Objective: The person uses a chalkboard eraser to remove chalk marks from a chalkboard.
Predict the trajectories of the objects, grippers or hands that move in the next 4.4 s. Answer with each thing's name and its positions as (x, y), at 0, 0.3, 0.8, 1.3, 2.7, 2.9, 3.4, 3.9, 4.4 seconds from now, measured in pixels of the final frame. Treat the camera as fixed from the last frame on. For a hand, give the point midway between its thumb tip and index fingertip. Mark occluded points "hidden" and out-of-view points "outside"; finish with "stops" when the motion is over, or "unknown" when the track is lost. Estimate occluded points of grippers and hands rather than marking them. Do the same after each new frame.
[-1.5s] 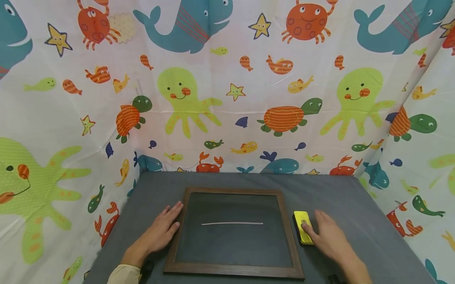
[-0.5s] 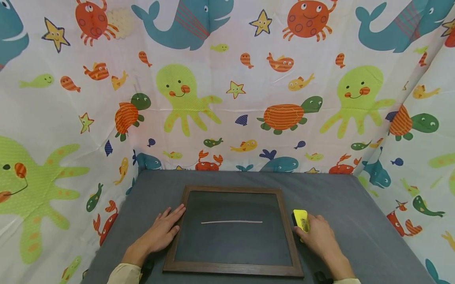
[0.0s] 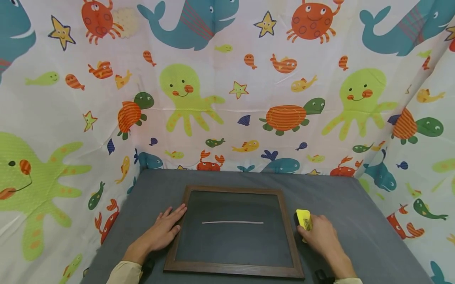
yellow chalkboard eraser: (305, 225) (306, 221) (291, 217) (274, 219) (271, 222) (270, 222) (266, 221) (259, 220) (254, 221)
right hand: (305, 222) (305, 219) (290, 217) (274, 218) (271, 222) (270, 221) (265, 220) (259, 219) (253, 220)

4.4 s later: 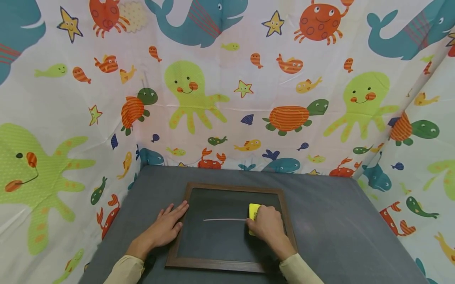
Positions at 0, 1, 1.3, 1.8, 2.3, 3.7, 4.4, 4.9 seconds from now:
yellow chalkboard eraser: (255, 219) (244, 219) (241, 218) (236, 218) (232, 217) (217, 216) (208, 216) (202, 216)
right hand: (254, 218) (243, 218) (240, 217) (235, 216) (231, 215) (216, 213) (207, 212) (201, 212)

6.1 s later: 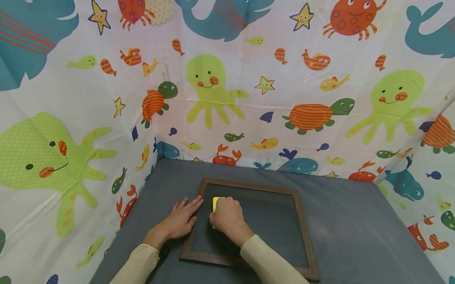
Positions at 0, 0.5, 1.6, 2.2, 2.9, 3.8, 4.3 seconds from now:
yellow chalkboard eraser: (218, 213) (224, 214) (232, 214) (235, 215) (238, 215) (243, 216) (246, 216)
right hand: (218, 210) (223, 211) (230, 212) (234, 212) (237, 212) (242, 214) (246, 213)

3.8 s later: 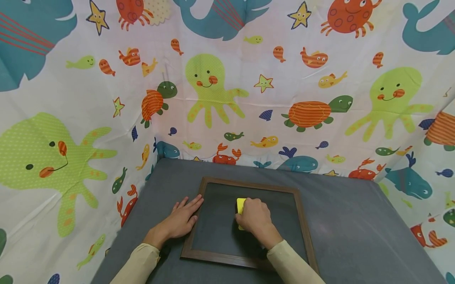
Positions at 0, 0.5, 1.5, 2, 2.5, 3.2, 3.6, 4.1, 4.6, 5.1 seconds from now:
yellow chalkboard eraser: (243, 214) (246, 214) (253, 214) (256, 215) (259, 215) (262, 215) (265, 216) (269, 216) (273, 216) (279, 217)
right hand: (243, 212) (246, 211) (253, 212) (256, 212) (259, 213) (262, 213) (265, 213) (270, 214) (274, 214) (279, 215)

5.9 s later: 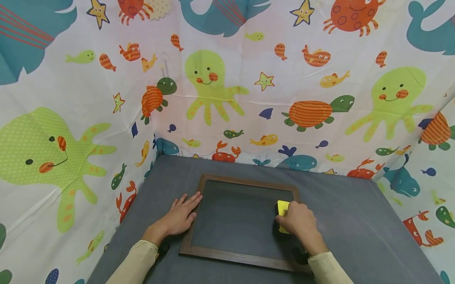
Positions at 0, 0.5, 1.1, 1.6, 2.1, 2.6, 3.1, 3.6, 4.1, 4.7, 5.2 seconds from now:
yellow chalkboard eraser: (284, 217) (288, 218) (288, 218) (287, 217) (283, 217) (280, 216) (277, 215) (274, 215) (269, 214) (266, 214) (261, 213)
right hand: (285, 215) (289, 216) (288, 216) (288, 216) (283, 215) (280, 214) (277, 213) (273, 212) (269, 211) (265, 212) (261, 211)

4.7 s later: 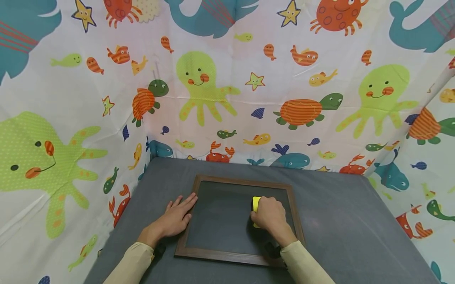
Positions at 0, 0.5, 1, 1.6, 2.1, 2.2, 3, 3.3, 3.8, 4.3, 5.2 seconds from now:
yellow chalkboard eraser: (259, 212) (255, 212) (250, 211) (246, 211) (242, 211) (241, 211) (234, 211) (233, 211) (228, 210) (225, 210) (216, 210)
right hand: (259, 210) (255, 210) (250, 211) (245, 210) (241, 210) (240, 210) (234, 210) (232, 210) (228, 210) (224, 209) (215, 208)

